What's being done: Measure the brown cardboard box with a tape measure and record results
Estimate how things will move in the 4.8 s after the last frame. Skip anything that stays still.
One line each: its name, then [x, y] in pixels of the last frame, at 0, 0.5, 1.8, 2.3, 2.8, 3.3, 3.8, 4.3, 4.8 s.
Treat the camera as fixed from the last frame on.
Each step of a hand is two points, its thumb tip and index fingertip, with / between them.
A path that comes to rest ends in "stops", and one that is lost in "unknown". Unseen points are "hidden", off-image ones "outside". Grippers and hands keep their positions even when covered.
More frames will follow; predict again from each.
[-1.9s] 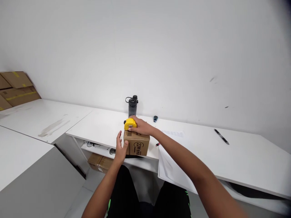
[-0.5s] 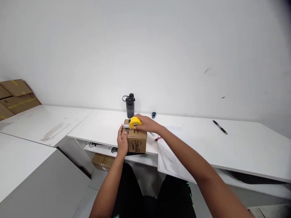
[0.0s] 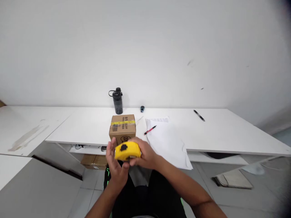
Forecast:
yellow tape measure: [127, 151] [153, 151] [153, 149] [153, 149] [153, 149] [153, 149] [153, 149] [152, 154] [140, 140]
red and black pen: [150, 130] [150, 130] [160, 129] [160, 129] [160, 129] [160, 129] [160, 130] [155, 129] [155, 130]
left hand: [126, 162]/[110, 142] [156, 151]/[155, 143] [155, 150]/[153, 139] [155, 149]/[153, 139] [155, 150]/[153, 139] [156, 150]/[153, 139] [155, 149]/[153, 139] [154, 157]/[151, 145] [129, 141]/[127, 136]
right hand: [128, 167]/[124, 143] [156, 129]/[153, 126] [152, 127]/[156, 133] [152, 127]/[157, 133] [153, 127]/[158, 133] [154, 127]/[157, 133] [155, 126]/[154, 128] [156, 128]/[156, 121] [137, 150]/[132, 134]

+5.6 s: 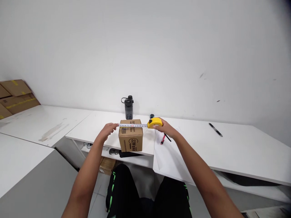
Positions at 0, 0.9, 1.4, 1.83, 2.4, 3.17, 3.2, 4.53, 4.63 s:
small brown cardboard box: [131, 136] [131, 136] [131, 136] [129, 136] [119, 135] [127, 139] [127, 139] [125, 136] [126, 136]
yellow tape measure: [155, 123] [142, 147] [134, 137] [143, 141] [141, 125] [112, 126] [113, 126] [141, 124] [141, 125]
left hand: [119, 124]/[116, 129] [129, 113]/[127, 117] [134, 118]/[131, 123] [139, 126]/[138, 130] [112, 139]/[107, 131] [113, 133]/[110, 127] stops
right hand: [153, 126]/[151, 121] [137, 153]/[143, 134] [126, 141]/[137, 129] [138, 144]/[144, 134] [135, 128]/[139, 122] [111, 131]/[113, 128] [112, 131]/[113, 128] [140, 129]/[141, 125] [140, 130]/[141, 125]

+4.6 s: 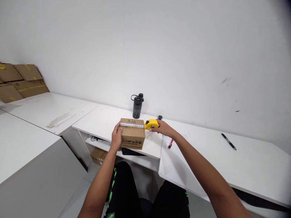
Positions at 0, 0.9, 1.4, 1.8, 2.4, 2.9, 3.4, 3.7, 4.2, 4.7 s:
small brown cardboard box: [132, 133] [132, 129] stops
yellow tape measure: [152, 125] [125, 123] [164, 157] [160, 160] [159, 167] stops
red and black pen: [170, 144] [170, 144] [170, 144] [176, 139] [179, 143] stops
right hand: [151, 130]/[151, 125] [125, 128]/[127, 122] [162, 160]/[161, 154] [179, 143]/[174, 139] [175, 136]/[171, 139] [169, 139]/[169, 145] [169, 139]/[171, 146] [170, 139]/[173, 146] stops

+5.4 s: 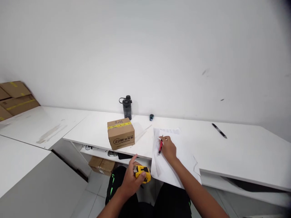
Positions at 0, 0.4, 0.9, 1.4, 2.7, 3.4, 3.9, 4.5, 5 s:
small brown cardboard box: [121, 134] [121, 134] [121, 134] [121, 134] [120, 133] [118, 138] [125, 145] [125, 146] [127, 142]
yellow tape measure: [142, 174] [128, 159] [132, 138] [134, 119] [125, 133] [131, 127] [118, 127] [119, 130] [143, 134]
red and black pen: [161, 146] [154, 148] stops
left hand: [143, 171]/[136, 154] [118, 166]/[112, 149] [110, 143]/[107, 136] [111, 130]/[107, 129] [121, 119]/[121, 121] [105, 135]/[107, 128] [114, 137]/[111, 130] [116, 138]/[114, 131] [116, 137]/[115, 130]
right hand: [162, 140]/[160, 137] [130, 171]/[128, 146] [131, 143]/[133, 133] [134, 123]/[134, 114] [123, 137]/[126, 127] [130, 128]/[133, 119] [117, 129]/[116, 117] [119, 131]/[116, 125] [143, 136]/[140, 129]

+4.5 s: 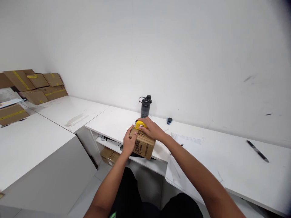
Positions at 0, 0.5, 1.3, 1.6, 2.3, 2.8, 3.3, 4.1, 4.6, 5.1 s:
small brown cardboard box: [142, 142] [145, 138] [146, 138] [146, 138] [149, 138] [149, 138] [149, 137] [149, 137] [148, 135] [149, 134]
yellow tape measure: [140, 125] [165, 133] [166, 136] [167, 136] [173, 145] [169, 148] [163, 150] [161, 149] [164, 138] [164, 138]
red and black pen: [181, 145] [181, 145] [181, 145] [181, 145] [181, 145] [181, 145] [181, 145] [181, 145] [186, 146] [209, 145]
left hand: [135, 132]/[134, 125] [135, 131]/[135, 125] [136, 130]/[135, 125] [136, 130]/[135, 125] [137, 129]/[138, 124] [138, 128]/[139, 124] [138, 128]/[139, 124] [145, 121]/[143, 122] [143, 119]/[141, 118] unknown
right hand: [140, 126]/[137, 120] [165, 135]/[162, 128] [165, 139]/[165, 128] [165, 140]/[167, 129] [172, 149]/[176, 137] [169, 151]/[174, 141] [159, 151]/[166, 146] [162, 150]/[164, 142] [186, 148]/[179, 143] [182, 141]/[179, 146]

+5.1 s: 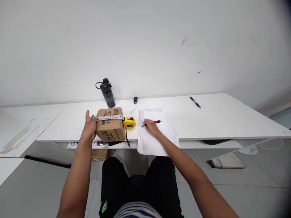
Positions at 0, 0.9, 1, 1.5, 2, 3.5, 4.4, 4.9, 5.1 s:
red and black pen: [152, 123] [151, 121] [152, 121] [153, 120] [153, 120] [147, 117] [146, 120] [153, 119] hidden
right hand: [144, 120]/[144, 126] [143, 121]/[147, 127] [144, 121]/[147, 126] [145, 121]/[149, 126] [146, 121]/[151, 125] [151, 118]/[151, 113] [150, 118]/[149, 115] [126, 114]/[126, 117] [118, 118]/[124, 119]

